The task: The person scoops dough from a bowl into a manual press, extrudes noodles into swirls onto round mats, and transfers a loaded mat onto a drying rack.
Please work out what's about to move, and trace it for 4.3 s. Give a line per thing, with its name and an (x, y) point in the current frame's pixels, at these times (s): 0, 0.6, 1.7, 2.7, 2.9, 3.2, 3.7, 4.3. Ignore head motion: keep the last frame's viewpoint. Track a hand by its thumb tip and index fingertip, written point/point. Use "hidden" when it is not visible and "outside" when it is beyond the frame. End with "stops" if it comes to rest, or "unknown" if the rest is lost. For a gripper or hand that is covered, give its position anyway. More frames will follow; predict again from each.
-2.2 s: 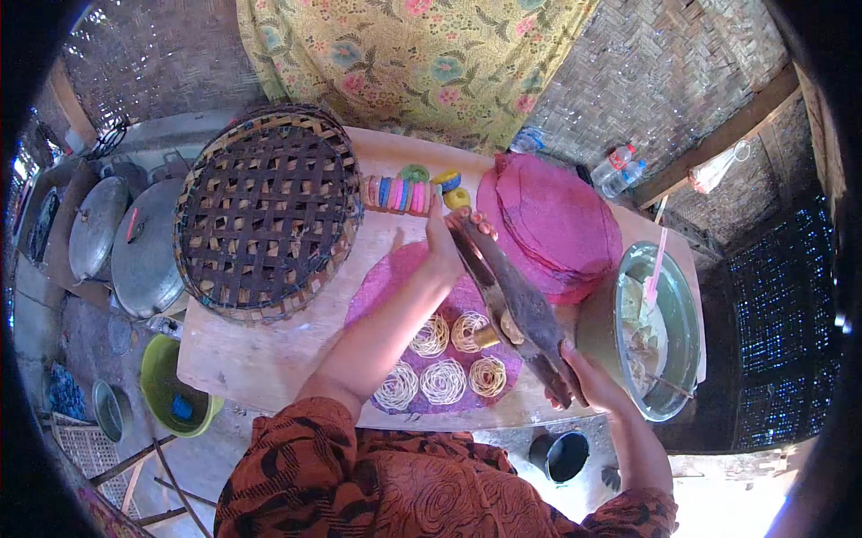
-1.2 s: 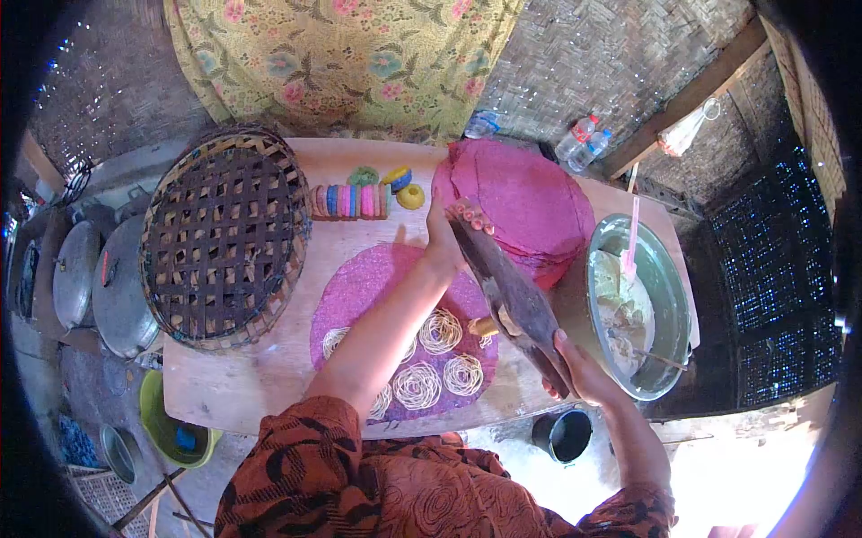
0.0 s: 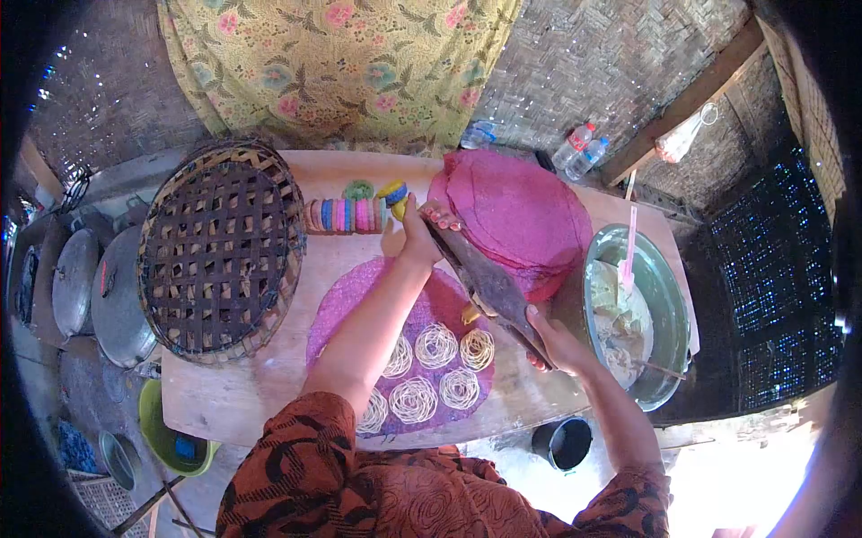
wooden press handle with brass cylinder: (482, 299) (474, 285) (393, 433) (505, 388) (696, 474) (548, 375) (471, 389) (691, 313)
wooden press handle with plunger: (497, 288) (488, 271) (407, 401) (725, 365) (709, 331) (561, 346) (499, 394) (680, 277)
wooden dough spatula: (663, 370) (663, 370) (663, 370) (657, 367) (656, 366) (654, 365) (642, 382) (730, 351)
left hand: (412, 186)/(424, 211) (398, 167)/(410, 192) (432, 416)/(438, 386) (549, 398)/(564, 367) (707, 416)/(737, 365) (566, 364)/(543, 287) (495, 371)/(458, 344) (692, 301)/(694, 287)
right hand: (531, 308)/(524, 345) (529, 295)/(529, 334) (510, 423)/(532, 407) (790, 371)/(788, 362) (714, 332)/(702, 322) (659, 374)/(657, 370) (646, 381)/(635, 370) (735, 361)/(723, 350)

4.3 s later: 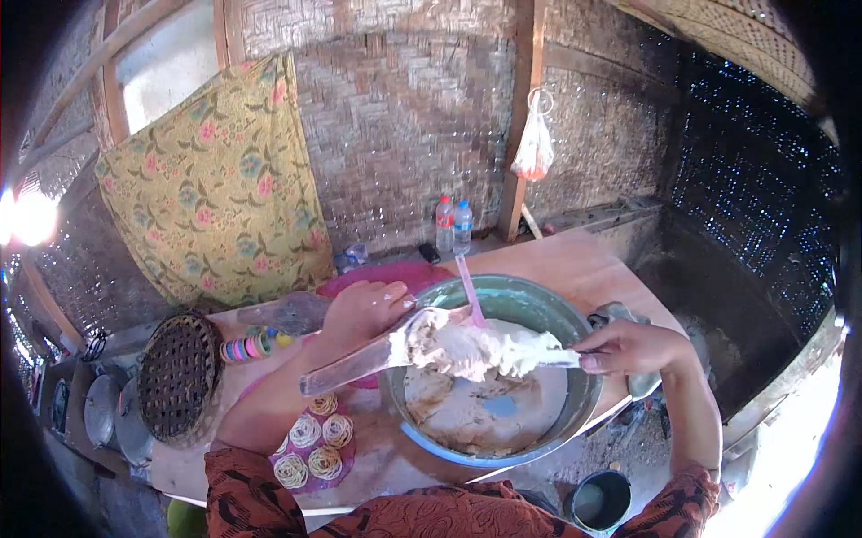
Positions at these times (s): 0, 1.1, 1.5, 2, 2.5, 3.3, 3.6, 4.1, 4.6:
wooden press handle with brass cylinder: (424, 339) (412, 294) (466, 326) (446, 323) (432, 295) (468, 252) (468, 254) (462, 249) (338, 219)
wooden press handle with plunger: (307, 313) (323, 323) (350, 330) (336, 330) (322, 336) (366, 310) (364, 309) (360, 308) (330, 323)
wooden dough spatula: (539, 358) (517, 340) (513, 347) (514, 344) (524, 336) (501, 323) (540, 267) (493, 305) (544, 395)
left hand: (408, 326)/(402, 310) (433, 303)/(431, 282) (465, 330)/(461, 302) (451, 324)/(445, 304) (440, 312)/(439, 281) (482, 271)/(474, 241) (483, 264)/(476, 233) (474, 253)/(463, 230) (376, 229)/(355, 205)
right hand: (580, 365)/(568, 357) (576, 367)/(560, 334) (558, 364)/(534, 331) (570, 367)/(558, 341) (591, 370)/(575, 340) (536, 358)/(533, 315) (564, 334)/(561, 301) (525, 348)/(520, 317) (543, 385)/(530, 365)

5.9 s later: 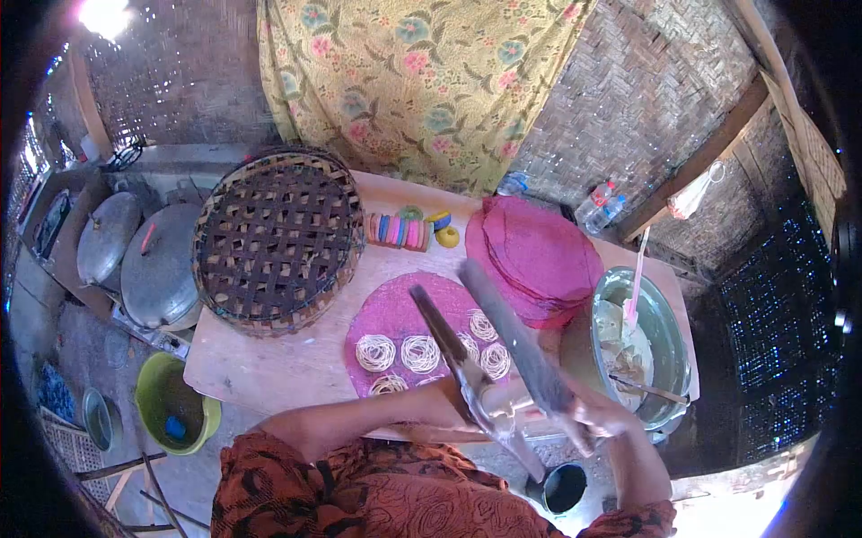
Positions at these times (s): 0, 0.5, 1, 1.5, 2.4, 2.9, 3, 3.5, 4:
wooden press handle with brass cylinder: (478, 390) (507, 285) (472, 273) (469, 264) (437, 281) (429, 270) (422, 265) (423, 280) (441, 259)
wooden press handle with plunger: (532, 366) (564, 256) (493, 254) (490, 247) (454, 261) (445, 252) (439, 248) (434, 262) (453, 243)
left hand: (494, 439)/(498, 401) (480, 137)/(527, 159) (418, 188)/(442, 191) (411, 173)/(436, 177) (375, 185)/(396, 194) (348, 184)/(376, 190) (344, 178)/(370, 185) (354, 194)/(375, 203) (371, 180)/(392, 185)
right hand: (546, 428)/(537, 363) (592, 317)/(525, 342) (522, 290)/(506, 308) (523, 286)/(511, 309) (491, 286)/(475, 312) (487, 277)/(483, 309) (481, 278)/(480, 310) (471, 292)/(470, 317) (492, 254)/(484, 288)

